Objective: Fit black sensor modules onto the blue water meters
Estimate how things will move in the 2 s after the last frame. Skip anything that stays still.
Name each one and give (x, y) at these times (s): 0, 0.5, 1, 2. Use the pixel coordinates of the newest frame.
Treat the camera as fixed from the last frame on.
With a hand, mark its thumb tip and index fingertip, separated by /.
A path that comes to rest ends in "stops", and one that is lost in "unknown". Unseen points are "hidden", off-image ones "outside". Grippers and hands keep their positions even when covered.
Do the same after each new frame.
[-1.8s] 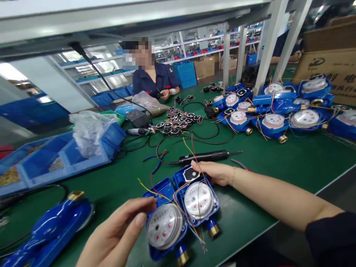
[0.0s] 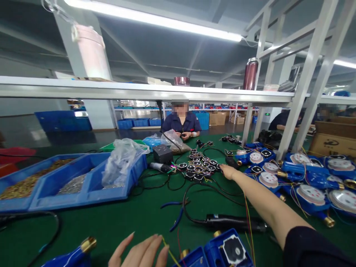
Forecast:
black sensor module with wires: (220, 168) (227, 181) (232, 176) (213, 238)
right hand: (219, 173)/(219, 168) (228, 180)/(229, 176) (229, 181)/(231, 174) (214, 257)/(205, 229)

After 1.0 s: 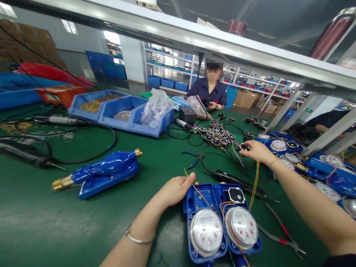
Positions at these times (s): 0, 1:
black sensor module with wires: (244, 148) (223, 174)
right hand: (241, 150)/(244, 146) (220, 185)/(217, 168)

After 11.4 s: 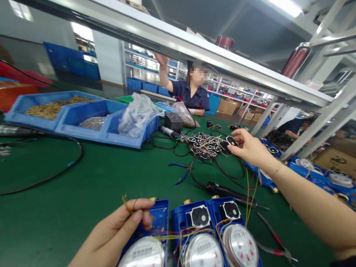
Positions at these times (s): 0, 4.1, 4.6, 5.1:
black sensor module with wires: (231, 142) (155, 235) (162, 231) (157, 228)
right hand: (229, 149)/(231, 139) (163, 238)/(148, 228) (169, 238)/(152, 226) (165, 243)/(150, 222)

